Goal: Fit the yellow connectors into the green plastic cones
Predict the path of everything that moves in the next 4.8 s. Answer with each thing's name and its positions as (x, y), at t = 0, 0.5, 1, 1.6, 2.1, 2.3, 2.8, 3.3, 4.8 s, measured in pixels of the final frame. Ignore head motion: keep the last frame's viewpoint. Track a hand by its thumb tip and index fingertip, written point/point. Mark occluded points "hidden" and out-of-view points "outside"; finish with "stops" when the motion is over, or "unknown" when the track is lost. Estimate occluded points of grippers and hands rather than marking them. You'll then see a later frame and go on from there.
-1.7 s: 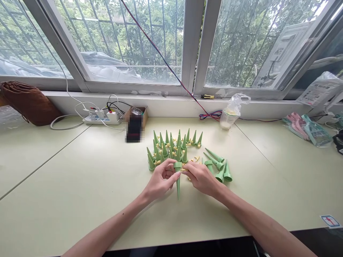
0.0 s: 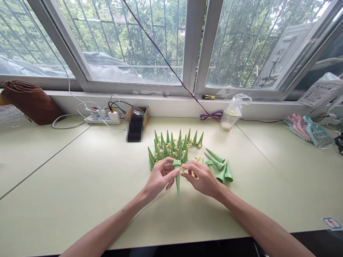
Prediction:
left hand: (182, 168)/(178, 167) (182, 169)/(179, 167) (183, 173)/(182, 168) (184, 179)/(184, 173) (181, 170)/(179, 168) (181, 169)/(179, 168) (182, 171)/(179, 169) (183, 172)/(181, 169) (179, 167)/(176, 165)
right hand: (184, 173)/(181, 171) (184, 174)/(183, 173) (186, 172)/(188, 178) (189, 170)/(195, 178) (185, 172)/(183, 166) (186, 170)/(182, 167) (188, 170)/(183, 170) (187, 171)/(187, 177) (185, 172)/(183, 170)

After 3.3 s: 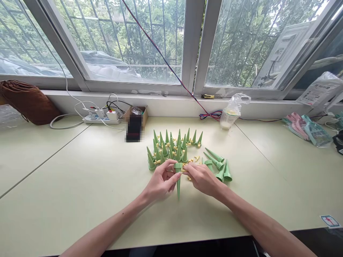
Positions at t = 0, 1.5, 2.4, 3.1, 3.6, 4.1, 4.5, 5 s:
left hand: (182, 172)/(180, 169) (178, 167)/(175, 165) (183, 175)/(181, 169) (182, 182)/(185, 179) (184, 179)/(183, 175) (180, 170)/(176, 169) (182, 173)/(180, 170) (183, 178)/(182, 174)
right hand: (186, 171)/(187, 177) (185, 172)/(182, 170) (189, 169)/(192, 178) (189, 170)/(197, 179) (187, 168)/(192, 177) (185, 170)/(182, 171) (186, 171)/(187, 178) (188, 171)/(192, 180)

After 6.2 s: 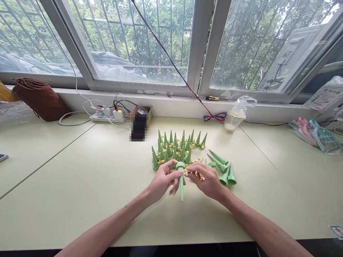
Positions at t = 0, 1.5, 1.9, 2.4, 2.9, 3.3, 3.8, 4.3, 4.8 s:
left hand: (184, 170)/(180, 167) (185, 179)/(186, 176) (187, 173)/(182, 171) (186, 170)/(182, 171) (188, 173)/(182, 169) (186, 174)/(183, 170) (186, 175)/(185, 171) stops
right hand: (188, 174)/(187, 174) (187, 174)/(192, 179) (188, 172)/(189, 173) (190, 171)/(184, 169) (191, 171)/(186, 174) (189, 172)/(188, 176) (188, 173)/(193, 183) (186, 171)/(190, 183) (189, 171)/(191, 179)

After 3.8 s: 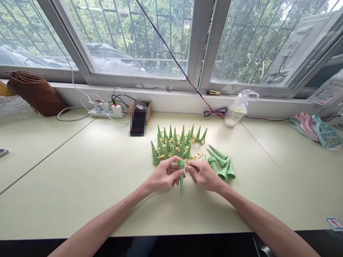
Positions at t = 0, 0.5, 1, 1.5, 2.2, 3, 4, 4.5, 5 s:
right hand: (187, 167)/(192, 177) (185, 166)/(189, 177) (189, 166)/(190, 174) (186, 172)/(183, 168) (186, 171)/(184, 172) (186, 170)/(184, 171) (190, 165)/(188, 162) (191, 162)/(190, 163) (188, 165)/(186, 164)

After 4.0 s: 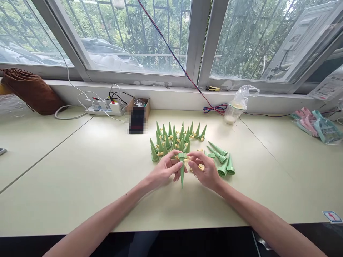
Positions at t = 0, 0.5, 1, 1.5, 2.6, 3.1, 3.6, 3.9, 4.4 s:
green plastic cone: (182, 167) (183, 167) (181, 169) (181, 174) stops
yellow valve connector: (187, 161) (187, 160) (185, 162) (187, 169) hidden hidden (187, 170) hidden hidden
small yellow connector pin: hidden hidden hidden hidden hidden (191, 155) (191, 152) (184, 163) (182, 167)
left hand: (185, 162)/(184, 157) (186, 165)/(184, 158) (184, 166)/(184, 160) (185, 169)/(186, 164) (186, 174)/(189, 176) (186, 174)/(187, 177) (184, 169)/(186, 164) (184, 171)/(185, 163) (182, 173)/(185, 166)
right hand: (189, 162)/(187, 158) (190, 159)/(189, 159) (187, 162)/(185, 161) (194, 154)/(192, 156) (193, 155)/(192, 158) (192, 158)/(193, 162) (193, 156)/(188, 157) (189, 170)/(183, 167) (188, 172)/(182, 169)

